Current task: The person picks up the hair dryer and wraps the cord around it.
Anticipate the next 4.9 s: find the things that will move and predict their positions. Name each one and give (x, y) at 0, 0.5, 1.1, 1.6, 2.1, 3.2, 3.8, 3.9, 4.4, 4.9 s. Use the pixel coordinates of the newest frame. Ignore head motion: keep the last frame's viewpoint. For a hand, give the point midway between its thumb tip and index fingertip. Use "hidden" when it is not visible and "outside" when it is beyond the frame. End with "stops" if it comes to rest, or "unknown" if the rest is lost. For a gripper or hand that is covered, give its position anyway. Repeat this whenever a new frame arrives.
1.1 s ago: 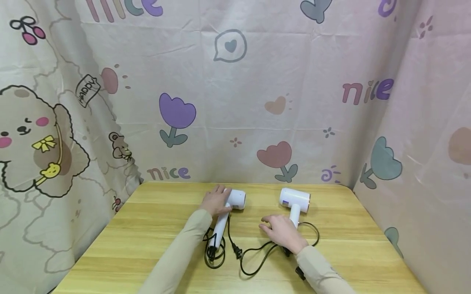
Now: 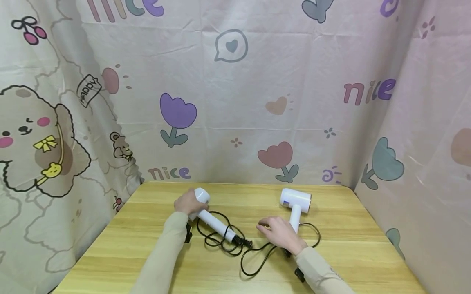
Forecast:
white hair dryer with black cord: (207, 217) (213, 204) (226, 205) (224, 203) (221, 202) (218, 212) (219, 205) (219, 205) (218, 201) (219, 198)
left hand: (195, 203) (192, 193) (207, 190) (206, 194) (203, 192) (200, 198) (200, 195) stops
right hand: (253, 227) (247, 210) (251, 203) (258, 197) (254, 205) (247, 219) (251, 206) (252, 204) (254, 199) (254, 198)

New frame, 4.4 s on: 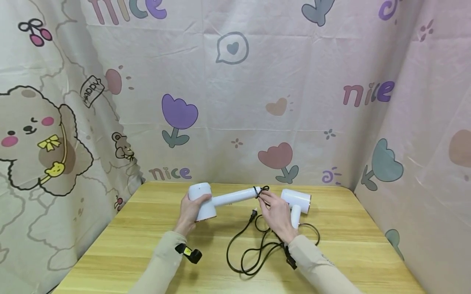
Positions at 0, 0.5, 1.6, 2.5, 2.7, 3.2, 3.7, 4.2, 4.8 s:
left hand: (200, 193) (199, 193) (200, 197) (200, 199) (199, 196) (200, 195) (198, 193) (194, 191) (188, 192)
right hand: (254, 199) (254, 198) (255, 211) (249, 215) (248, 215) (252, 206) (251, 197) (251, 192) (259, 207)

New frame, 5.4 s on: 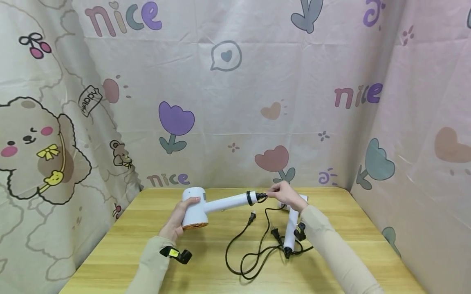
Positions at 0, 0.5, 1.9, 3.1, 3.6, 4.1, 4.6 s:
white hair dryer with black cord: (213, 206) (216, 213) (217, 208) (203, 196) (203, 192) (209, 196) (217, 210)
left hand: (192, 200) (198, 203) (197, 198) (179, 190) (179, 190) (186, 193) (198, 202)
right hand: (261, 196) (254, 193) (248, 195) (250, 202) (253, 203) (261, 212) (259, 196)

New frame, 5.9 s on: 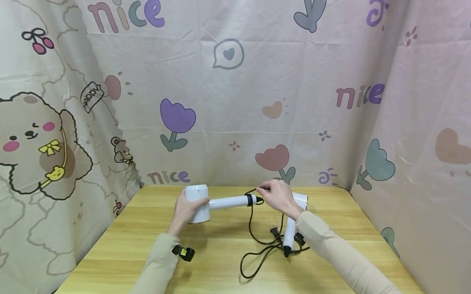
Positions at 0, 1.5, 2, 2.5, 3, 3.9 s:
white hair dryer with black cord: (216, 203) (208, 198) (210, 195) (216, 198) (223, 206) (218, 211)
left hand: (195, 195) (185, 193) (187, 195) (194, 196) (204, 202) (199, 202)
right hand: (252, 190) (251, 214) (260, 217) (264, 197) (267, 189) (252, 192)

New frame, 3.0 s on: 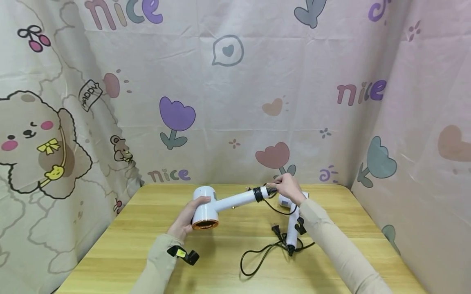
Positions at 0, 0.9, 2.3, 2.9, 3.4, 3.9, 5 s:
white hair dryer with black cord: (224, 204) (218, 209) (211, 196) (208, 190) (212, 194) (220, 203) (221, 211)
left hand: (204, 201) (200, 200) (188, 191) (183, 189) (188, 192) (199, 198) (203, 200)
right hand: (267, 187) (252, 190) (247, 201) (254, 205) (262, 199) (262, 193) (250, 189)

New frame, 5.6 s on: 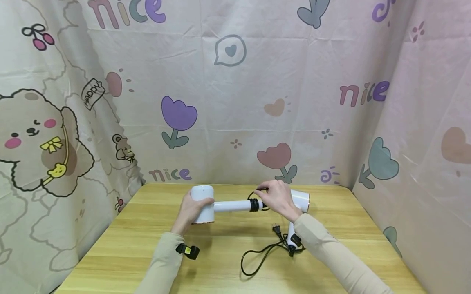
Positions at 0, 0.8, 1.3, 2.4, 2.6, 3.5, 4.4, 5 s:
white hair dryer with black cord: (222, 207) (217, 196) (214, 195) (216, 192) (220, 195) (225, 208) (224, 206) (219, 200)
left hand: (203, 197) (194, 190) (191, 190) (194, 191) (198, 194) (207, 201) (204, 197) (197, 195)
right hand: (251, 193) (248, 192) (249, 197) (262, 201) (264, 195) (260, 184) (250, 192) (246, 194)

